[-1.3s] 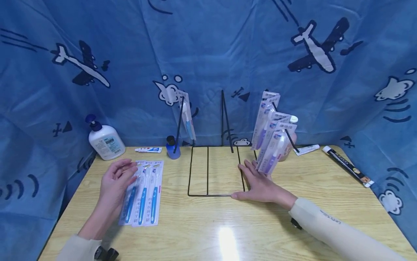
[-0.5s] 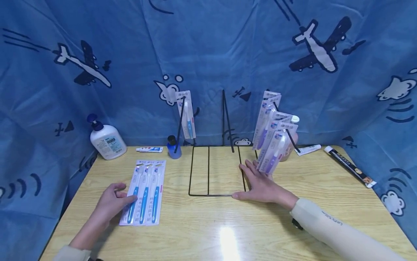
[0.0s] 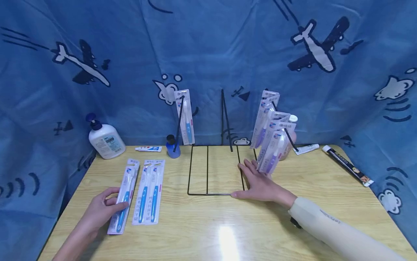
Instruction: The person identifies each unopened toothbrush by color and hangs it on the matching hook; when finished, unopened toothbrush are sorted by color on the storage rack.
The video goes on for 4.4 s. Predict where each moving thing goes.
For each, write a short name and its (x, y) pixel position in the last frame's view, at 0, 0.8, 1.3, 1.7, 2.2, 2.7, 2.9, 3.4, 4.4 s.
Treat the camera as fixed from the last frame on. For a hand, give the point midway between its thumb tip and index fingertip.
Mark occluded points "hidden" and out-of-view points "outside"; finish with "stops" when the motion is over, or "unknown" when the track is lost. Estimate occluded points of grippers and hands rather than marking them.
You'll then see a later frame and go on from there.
packaged blue toothbrush: (124, 196) (144, 178) (173, 185) (179, 171) (184, 136) (184, 126) (184, 127) (186, 131) (186, 131)
left hand: (131, 191) (152, 185) (176, 195) (182, 179) (186, 146) (186, 139) (179, 142) (151, 159) (141, 187)

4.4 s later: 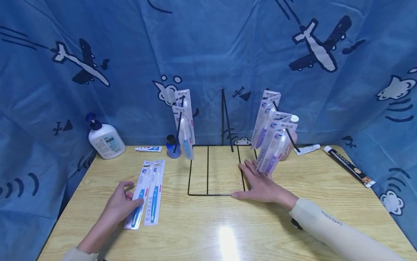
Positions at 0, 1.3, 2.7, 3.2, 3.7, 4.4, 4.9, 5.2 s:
packaged blue toothbrush: (139, 196) (149, 178) (183, 144) (184, 131) stops
left hand: (141, 187) (155, 182) (184, 151) (186, 143) (176, 149) (154, 178) (157, 188) (160, 197)

